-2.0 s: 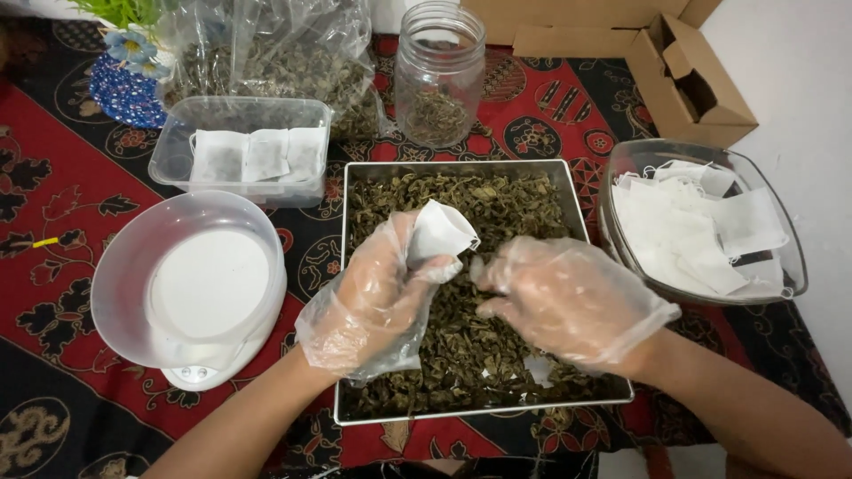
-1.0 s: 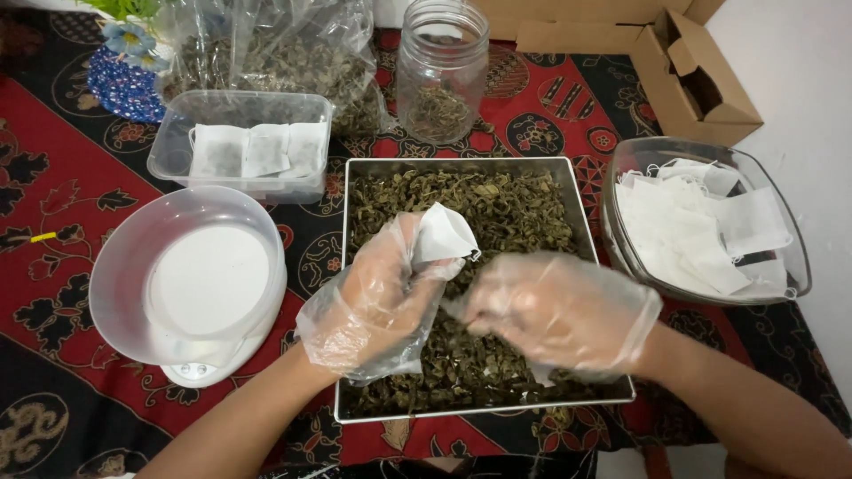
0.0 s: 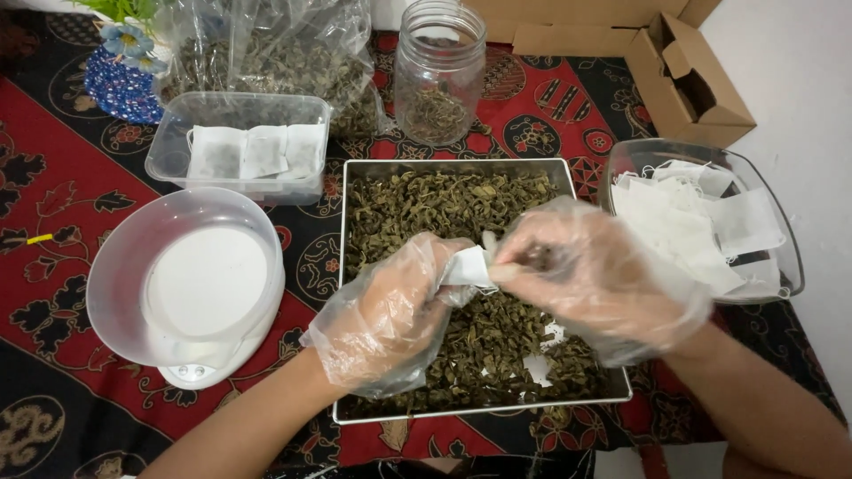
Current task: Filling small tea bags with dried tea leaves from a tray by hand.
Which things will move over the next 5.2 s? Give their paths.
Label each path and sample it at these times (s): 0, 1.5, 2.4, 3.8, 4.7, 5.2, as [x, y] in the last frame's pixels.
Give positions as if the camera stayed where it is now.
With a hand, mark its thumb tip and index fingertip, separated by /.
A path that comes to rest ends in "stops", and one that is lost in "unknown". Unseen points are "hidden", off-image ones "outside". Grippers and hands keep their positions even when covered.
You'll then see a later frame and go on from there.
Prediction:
small white tea bag: [465, 267] [452, 241] [445, 236] [466, 262] [457, 267] [456, 253]
left hand: [442, 287]/[476, 261] [431, 275]/[453, 262] [454, 268]/[450, 265] [458, 288]/[458, 286] [442, 268]/[461, 255] [453, 272]/[476, 261]
right hand: [497, 276]/[495, 268] [499, 260]/[484, 241] [498, 314]/[482, 315] [492, 248]/[488, 250] [495, 268]/[476, 262] [489, 271]/[485, 249]

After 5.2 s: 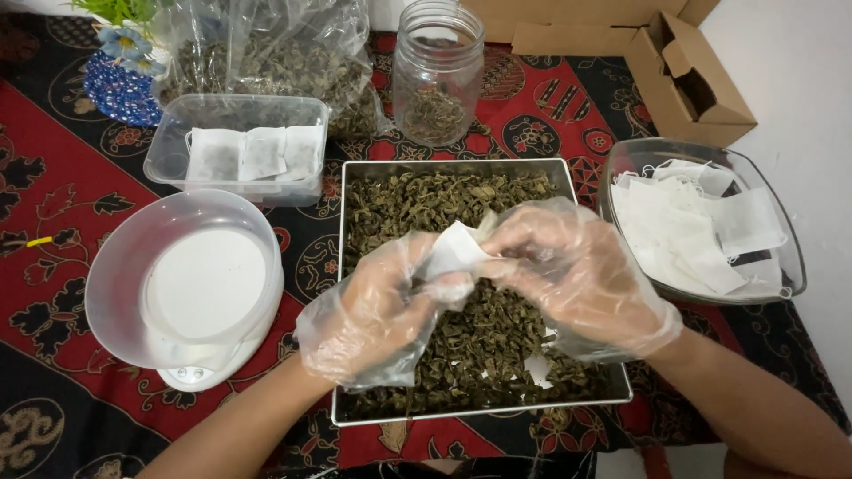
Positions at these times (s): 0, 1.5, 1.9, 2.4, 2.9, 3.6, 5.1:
small white tea bag: [454, 253] [461, 263] [457, 258] [453, 266] [452, 294] [452, 261] [246, 260]
left hand: [450, 272]/[474, 261] [458, 286]/[462, 268] [459, 287]/[465, 254] [464, 294]/[472, 260] [441, 273]/[456, 273] [444, 277]/[455, 261] [429, 262]/[436, 277]
right hand: [487, 271]/[483, 248] [507, 260]/[509, 246] [506, 253]/[500, 241] [478, 282]/[479, 269] [509, 282]/[472, 281] [486, 286]/[476, 265] [326, 191]/[323, 169]

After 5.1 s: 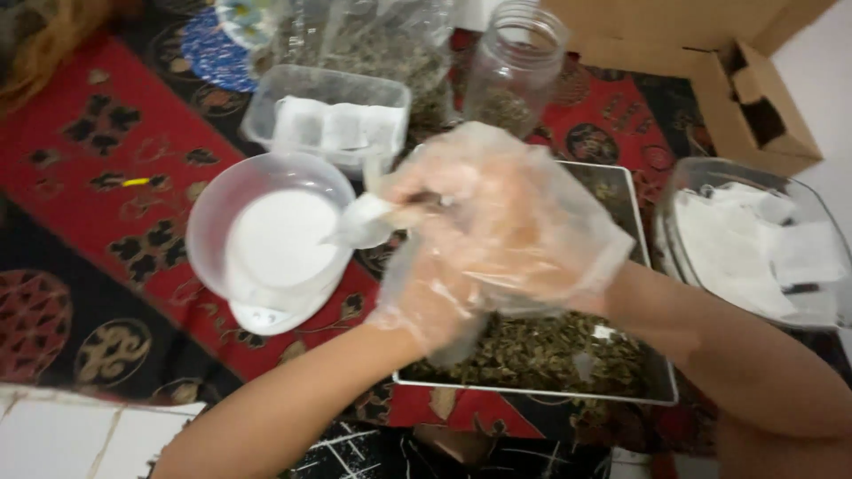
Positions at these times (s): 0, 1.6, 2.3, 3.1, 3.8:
small white tea bag: [359, 224] [297, 216] [297, 216] [296, 219] [295, 209]
left hand: [490, 257]/[491, 273] [129, 39]/[122, 91] [178, 60]/[178, 84] [197, 67]/[221, 81] [225, 81]/[250, 78]
right hand: [438, 173]/[440, 153] [262, 324]/[246, 279] [303, 363]/[285, 317] [297, 219]/[292, 191] [283, 229]/[296, 226]

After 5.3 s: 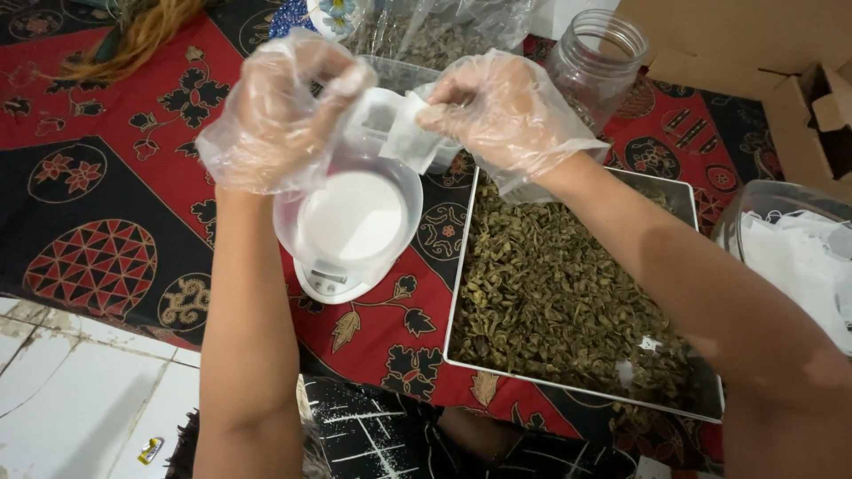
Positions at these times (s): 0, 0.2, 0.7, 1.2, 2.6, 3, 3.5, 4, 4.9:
small white tea bag: [413, 133] [413, 139] [370, 204] [370, 204] [370, 204] [370, 204] [355, 207] [355, 157] [384, 105]
left hand: [353, 60]/[358, 93] [336, 50]/[343, 89] [346, 57]/[346, 91] [347, 59]/[343, 95] [349, 66]/[345, 88] [348, 59]/[344, 89] [338, 67]/[338, 90] [322, 57]/[328, 91] [323, 61]/[324, 90]
right hand: [421, 117]/[424, 112] [424, 123]/[422, 123] [378, 162]/[366, 142] [573, 157]/[532, 130] [587, 207]/[557, 169] [516, 159]/[483, 160] [371, 183]/[353, 137] [373, 168]/[351, 130] [425, 72]/[407, 46]

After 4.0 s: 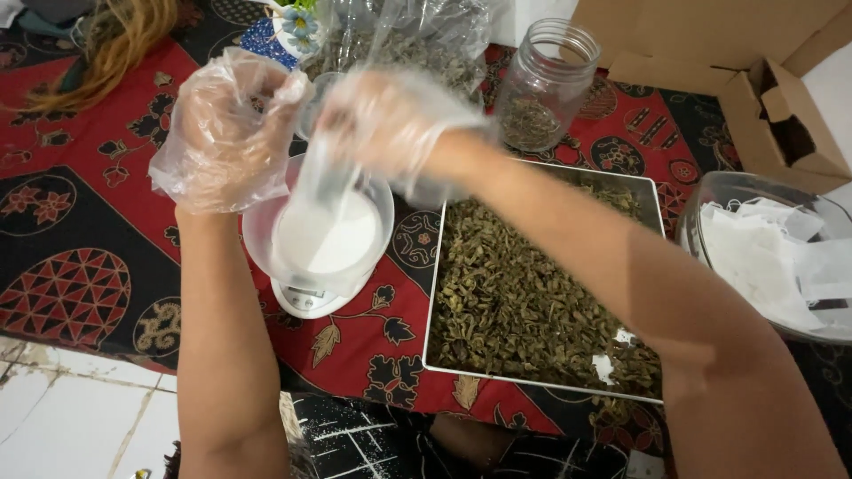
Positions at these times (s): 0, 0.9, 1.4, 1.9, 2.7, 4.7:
small white tea bag: [324, 170] [352, 118] stops
left hand: [283, 76]/[291, 108] [285, 79]/[289, 107] [319, 129]/[331, 134] [545, 271]/[504, 226] [458, 212]/[455, 220] [521, 242]/[538, 245]
right hand: [339, 179]/[316, 144] [389, 85]/[369, 61] [586, 263]/[574, 219] [587, 285]/[576, 231] [598, 287]/[532, 261] [779, 297]/[630, 241]

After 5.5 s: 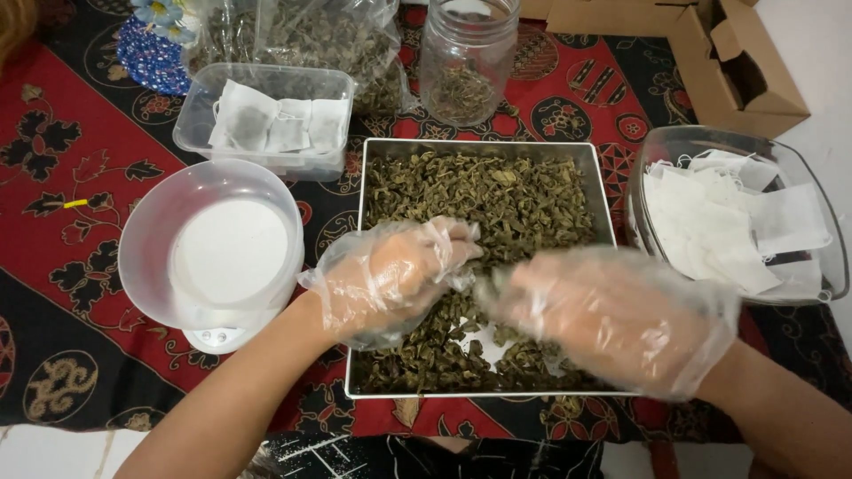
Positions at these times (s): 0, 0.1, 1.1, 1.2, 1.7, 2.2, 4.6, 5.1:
handful of dried tea leaves: hidden hidden [475, 271] [475, 264] [487, 248] [458, 249] [545, 259] hidden
left hand: [447, 236]/[474, 233] [436, 232]/[472, 216] [429, 290]/[456, 231] [436, 294]/[462, 239] [456, 252]/[474, 243] [457, 254]/[481, 246] [459, 304]/[460, 266] [426, 264]/[459, 235]
right hand: [720, 306]/[552, 264] [661, 294]/[512, 311] [514, 307]/[502, 256] [521, 298]/[500, 250] [536, 259]/[545, 249] [522, 258]/[513, 247] [533, 273]/[543, 275] [560, 258]/[549, 262]

